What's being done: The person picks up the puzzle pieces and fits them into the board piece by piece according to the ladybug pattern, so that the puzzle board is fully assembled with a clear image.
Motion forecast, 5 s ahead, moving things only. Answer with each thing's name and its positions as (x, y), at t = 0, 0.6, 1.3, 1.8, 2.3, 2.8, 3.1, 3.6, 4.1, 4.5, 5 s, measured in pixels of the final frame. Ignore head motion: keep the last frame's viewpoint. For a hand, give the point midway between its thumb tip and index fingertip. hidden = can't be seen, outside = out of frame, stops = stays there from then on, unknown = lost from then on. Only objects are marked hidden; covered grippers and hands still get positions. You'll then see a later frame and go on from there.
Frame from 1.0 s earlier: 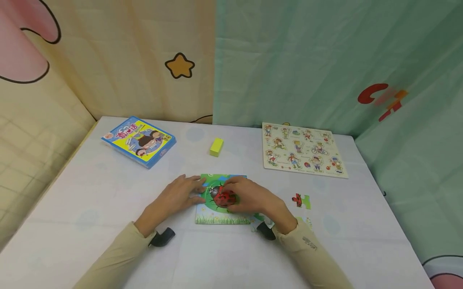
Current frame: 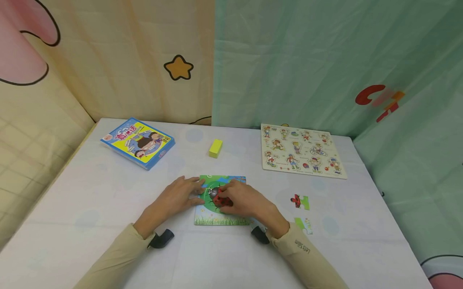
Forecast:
red and green puzzle piece: (300, 201) (300, 201) (300, 201) (300, 201) (300, 201) (300, 201) (300, 201) (300, 201) (301, 201) (300, 201) (291, 195)
right hand: (217, 204) (217, 204) (217, 204) (218, 204) (235, 200) (265, 197) (278, 196) (294, 201) (301, 202) (300, 203) (291, 199)

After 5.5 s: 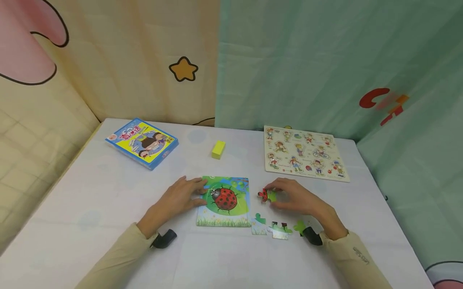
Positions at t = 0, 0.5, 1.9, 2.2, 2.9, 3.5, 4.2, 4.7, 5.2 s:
red and green puzzle piece: (268, 195) (245, 198) (240, 198) (239, 198) (242, 194) stops
left hand: (204, 194) (204, 194) (205, 195) (205, 195) (205, 206) stops
right hand: (266, 199) (244, 202) (237, 206) (237, 205) (239, 200) (245, 205) (258, 228) stops

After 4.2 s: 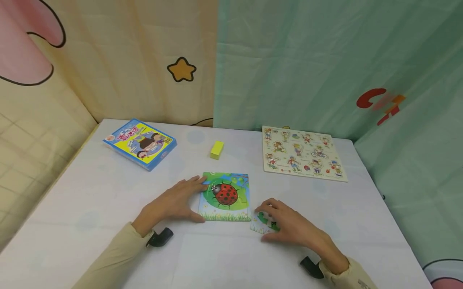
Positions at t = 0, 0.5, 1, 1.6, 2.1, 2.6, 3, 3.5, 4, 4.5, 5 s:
pale blue and dark green puzzle piece: (259, 222) (260, 223) (261, 223) (244, 213) (225, 211) (211, 208) (208, 206) stops
right hand: (257, 228) (257, 228) (259, 227) (242, 218) (223, 214) (212, 211) stops

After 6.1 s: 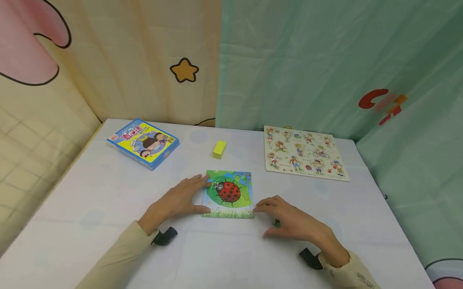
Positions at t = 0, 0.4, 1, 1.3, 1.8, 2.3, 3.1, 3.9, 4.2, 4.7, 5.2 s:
green puzzle piece with black marks: (278, 223) (278, 223) (281, 224) (281, 222) (276, 217) (274, 214) (252, 207) (230, 207) (227, 207) stops
right hand: (257, 226) (266, 229) (273, 227) (273, 226) (272, 222) (268, 218) (247, 211) (226, 212) (222, 212) stops

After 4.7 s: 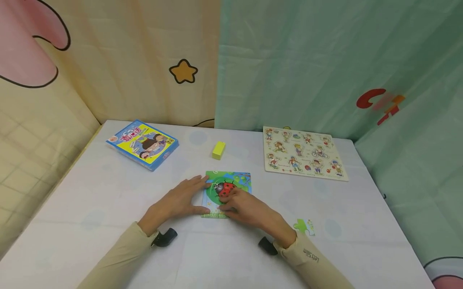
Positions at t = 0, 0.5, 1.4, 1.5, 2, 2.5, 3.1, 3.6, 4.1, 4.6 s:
left hand: (208, 200) (209, 202) (212, 220) (212, 221) unknown
right hand: (220, 213) (220, 213) (221, 211) (222, 211) (225, 211) (232, 213) (266, 222) (291, 228) (303, 230) (303, 229)

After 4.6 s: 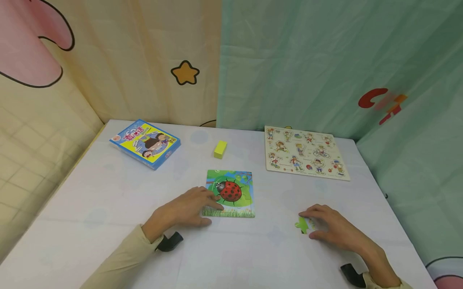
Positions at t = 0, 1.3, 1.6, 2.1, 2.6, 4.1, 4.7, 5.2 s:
light green puzzle piece: (305, 226) (282, 209) (273, 204) (255, 201) (247, 200) (245, 202) stops
right hand: (304, 228) (281, 212) (270, 206) (253, 204) (244, 203) stops

